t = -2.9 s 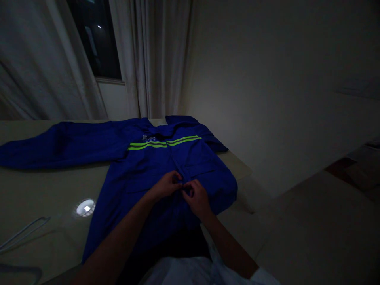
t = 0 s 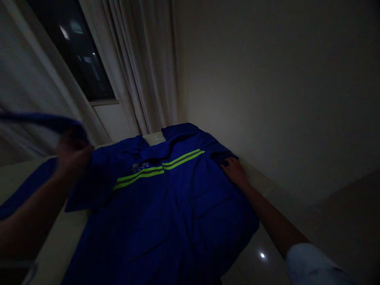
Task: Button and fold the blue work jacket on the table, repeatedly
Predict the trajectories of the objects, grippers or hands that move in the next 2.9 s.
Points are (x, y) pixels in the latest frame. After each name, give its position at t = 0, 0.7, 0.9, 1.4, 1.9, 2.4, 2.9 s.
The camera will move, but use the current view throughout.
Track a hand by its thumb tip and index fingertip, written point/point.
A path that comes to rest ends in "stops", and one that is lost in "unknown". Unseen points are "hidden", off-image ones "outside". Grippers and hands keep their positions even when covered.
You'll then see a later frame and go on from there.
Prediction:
blue work jacket with neon stripes: (166, 210) (173, 204) (171, 198) (173, 195) (173, 199) (169, 201) (166, 207)
right hand: (222, 165)/(223, 161) (228, 162)/(231, 159) (230, 162)/(231, 159) (232, 160)/(232, 158) unknown

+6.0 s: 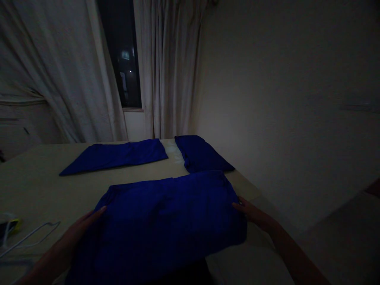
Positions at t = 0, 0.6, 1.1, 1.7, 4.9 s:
blue work jacket with neon stripes: (166, 218) (212, 179) (203, 160) (199, 158) (193, 147)
blue work jacket with neon stripes: (119, 155) (119, 155) (119, 155) (119, 152) (162, 202)
left hand: (106, 213)/(108, 213) (172, 193)/(173, 189) (170, 202)/(173, 200) (146, 163)/(148, 164) (127, 252)/(132, 247)
right hand: (233, 202)/(229, 198) (226, 122)/(227, 121) (176, 166)/(177, 157) (211, 170)/(204, 162) (177, 170)/(178, 159)

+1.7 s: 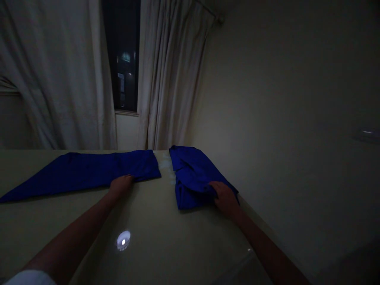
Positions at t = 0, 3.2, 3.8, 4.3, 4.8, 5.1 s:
blue work jacket with neon stripes: (199, 180) (194, 170) stops
blue work jacket with neon stripes: (95, 171) (148, 258) (159, 239) (137, 249) (153, 242) (142, 247)
left hand: (132, 183)/(134, 183) outside (152, 170)/(147, 164) (83, 182)/(82, 175) (85, 198)/(75, 201) (78, 200)/(62, 203)
right hand: (213, 198)/(205, 186) (171, 197)/(173, 181) (152, 166)/(152, 153) (138, 199)/(138, 197) unknown

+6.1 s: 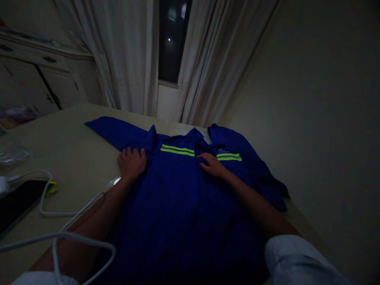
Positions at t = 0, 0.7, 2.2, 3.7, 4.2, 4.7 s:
blue work jacket with neon stripes: (190, 202) (191, 201) (194, 200) (197, 222) (188, 203) (192, 198)
left hand: (143, 151)/(137, 152) (144, 153)/(138, 152) (196, 156)/(195, 149) outside unknown
right hand: (202, 165)/(197, 160) (198, 152)/(197, 151) (200, 201)/(200, 199) (212, 237)/(211, 233) (204, 144)/(202, 142) (213, 144)/(212, 143)

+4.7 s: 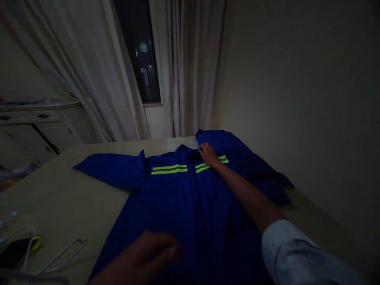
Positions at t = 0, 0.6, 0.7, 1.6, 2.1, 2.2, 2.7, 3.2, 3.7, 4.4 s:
blue work jacket with neon stripes: (190, 214) (191, 202) (190, 201) (189, 217) (192, 215) (190, 215) (192, 213) (194, 208) (195, 213) (194, 219)
left hand: (175, 227)/(181, 226) (182, 151)/(178, 148) (180, 149)/(179, 148) unknown
right hand: (199, 151)/(198, 150) (194, 159)/(197, 146) (196, 156)/(197, 146) (247, 175)/(248, 165) (277, 182)/(277, 181) (277, 182)/(278, 182) (277, 183)/(278, 182) (287, 178)/(287, 177) (240, 150)/(241, 140) (213, 171)/(217, 164)

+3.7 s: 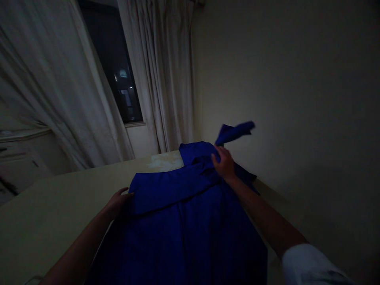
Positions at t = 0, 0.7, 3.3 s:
blue work jacket with neon stripes: (181, 226) (181, 233) (151, 249)
left hand: (134, 192)/(129, 188) (140, 203)/(133, 200) outside
right hand: (213, 159)/(213, 150) (194, 180)/(197, 174) (245, 180)/(237, 180)

